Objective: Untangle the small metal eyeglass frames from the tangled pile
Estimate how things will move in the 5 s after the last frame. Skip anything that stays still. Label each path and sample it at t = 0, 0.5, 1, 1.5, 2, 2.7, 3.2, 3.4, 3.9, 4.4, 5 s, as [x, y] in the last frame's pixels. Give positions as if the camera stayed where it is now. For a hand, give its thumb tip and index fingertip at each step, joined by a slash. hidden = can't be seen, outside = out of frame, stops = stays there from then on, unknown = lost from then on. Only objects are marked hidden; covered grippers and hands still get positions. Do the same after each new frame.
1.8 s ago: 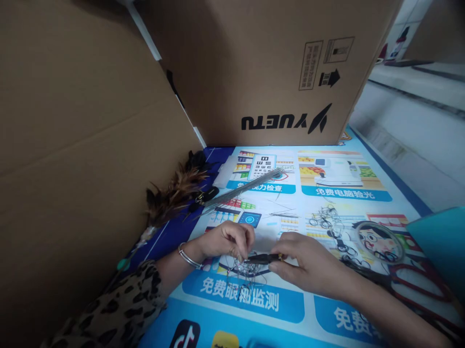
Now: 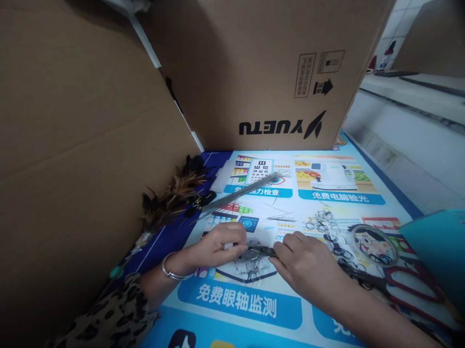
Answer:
yellow-handled pliers: [273, 252] [276, 247] [272, 252] [270, 254] [289, 229] [292, 235] [294, 238] stops
tangled bunch of small metal frames: [249, 263] [254, 253] [254, 253] [254, 255] [245, 240] [228, 230] [202, 209] [203, 200] [227, 196] [252, 190] [308, 170]
left hand: [245, 248]/[240, 255] [242, 244]/[246, 249] [240, 252]/[247, 253] [242, 257]/[244, 258] [239, 224]/[238, 232] [221, 204]/[215, 217] [190, 181]/[196, 176] [185, 171]/[192, 167] [207, 179]/[213, 176] [235, 187]/[232, 186] [293, 155]/[292, 156]
right hand: [273, 259]/[279, 258] [277, 254]/[282, 248] [275, 259]/[279, 253] [276, 263]/[277, 255] [288, 234]/[292, 231] [252, 239]/[249, 216] [224, 202]/[229, 200] [232, 194]/[243, 187] [235, 208]/[252, 188] [268, 208]/[280, 186] [324, 188]/[333, 165]

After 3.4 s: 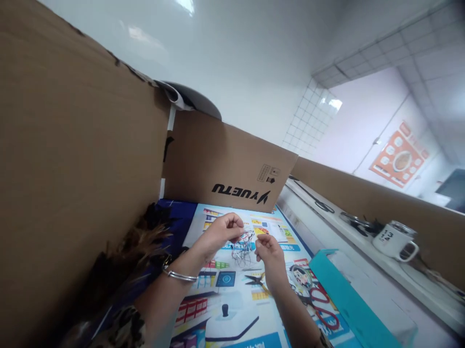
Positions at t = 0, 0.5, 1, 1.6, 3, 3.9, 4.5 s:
tangled bunch of small metal frames: [243, 248] [252, 245] [266, 241] [285, 231] [281, 236] [284, 234] [285, 233]
left hand: [245, 231]/[243, 228] [254, 235]/[251, 233] [260, 240]/[257, 239] [282, 225]/[280, 224] [279, 226]/[279, 226] stops
right hand: [260, 243]/[260, 239] [251, 254]/[258, 240] [273, 250]/[275, 239] [290, 239]/[291, 229] [288, 241]/[286, 235] [292, 239]/[290, 235] [294, 238]/[292, 233]

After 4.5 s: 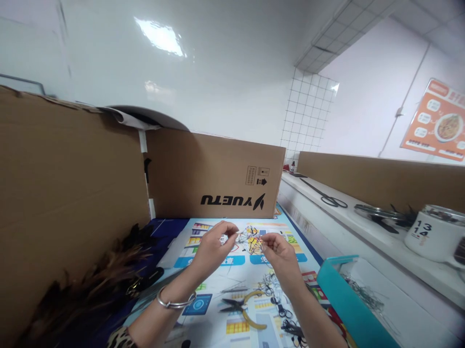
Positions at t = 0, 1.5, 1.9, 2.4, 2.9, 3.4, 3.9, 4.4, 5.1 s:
tangled bunch of small metal frames: [249, 241] [255, 248] [258, 249] [258, 251] [258, 249] [259, 251] [255, 249] stops
left hand: [236, 234]/[239, 235] [247, 248]/[242, 253] [248, 253]/[243, 259] [249, 256]/[243, 261] [250, 251]/[249, 260] [251, 253]/[249, 261] [246, 248]/[240, 255] stops

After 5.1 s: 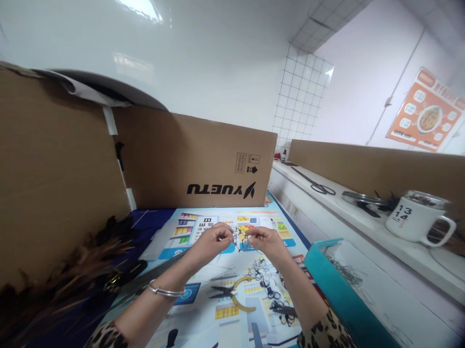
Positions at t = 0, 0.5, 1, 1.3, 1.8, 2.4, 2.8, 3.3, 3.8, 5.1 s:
tangled bunch of small metal frames: [240, 238] [239, 238] [242, 235] [244, 234] [247, 234] [246, 232] [247, 231] [247, 233] [243, 235] [241, 237]
left hand: [232, 238]/[232, 243] [234, 238]/[233, 242] [232, 237]/[231, 243] [230, 238]/[231, 243] [231, 243]/[232, 247] [233, 244]/[233, 248] [236, 244]/[233, 249] [237, 240]/[234, 239] [228, 236]/[233, 234] [230, 234]/[228, 233]
right hand: [249, 240]/[247, 235] [245, 245]/[246, 239] [253, 234]/[253, 231] [260, 231]/[259, 228] [261, 228]/[262, 226] [262, 228]/[262, 226] [262, 228]/[263, 226] [261, 229]/[261, 227] [255, 234]/[253, 230] [254, 233]/[256, 230]

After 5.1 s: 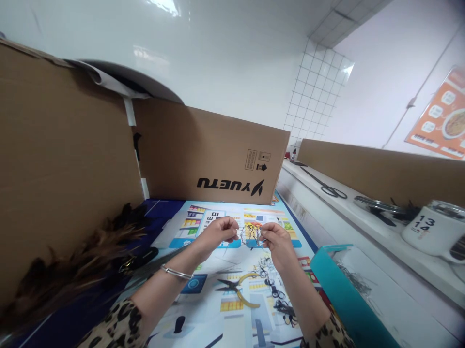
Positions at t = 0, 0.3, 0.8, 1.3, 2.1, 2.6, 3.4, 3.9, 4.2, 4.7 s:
tangled bunch of small metal frames: [250, 235] [250, 235] [252, 234] [253, 235] [250, 234] [251, 237] [240, 236] [227, 238] [215, 228] [214, 227]
left hand: [239, 231]/[237, 229] [241, 230]/[239, 229] [243, 234]/[242, 230] [242, 238]/[242, 229] [242, 233]/[240, 237] [242, 232]/[241, 237] [234, 233]/[234, 236] [224, 230]/[223, 233] [212, 220]/[211, 223] [210, 218]/[210, 221]
right hand: [264, 231]/[265, 229] [264, 231]/[265, 228] [265, 231]/[266, 227] [264, 232]/[265, 229] [261, 232]/[262, 230] [259, 234]/[260, 232] [252, 242]/[250, 238] [245, 249]/[242, 245] [249, 264]/[244, 264] [249, 273]/[245, 275]

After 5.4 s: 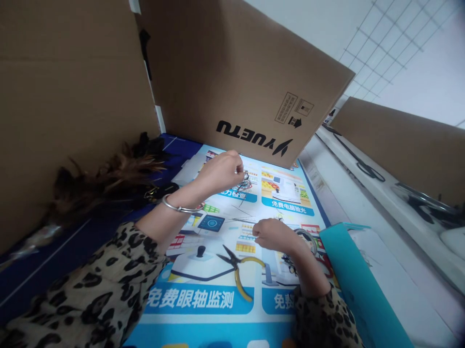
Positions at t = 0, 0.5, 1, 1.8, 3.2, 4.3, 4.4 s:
tangled bunch of small metal frames: [243, 182] [241, 185] [257, 192] [266, 216] stops
left hand: [242, 173]/[241, 176] [242, 175]/[242, 178] [258, 183]/[255, 187] [272, 200]/[271, 203] [275, 204]/[271, 208] stops
right hand: [262, 236]/[261, 239] [255, 236]/[250, 241] [266, 212]/[262, 214] [281, 207]/[279, 206] [287, 204]/[285, 207] [289, 201]/[284, 195] [288, 202]/[283, 196]

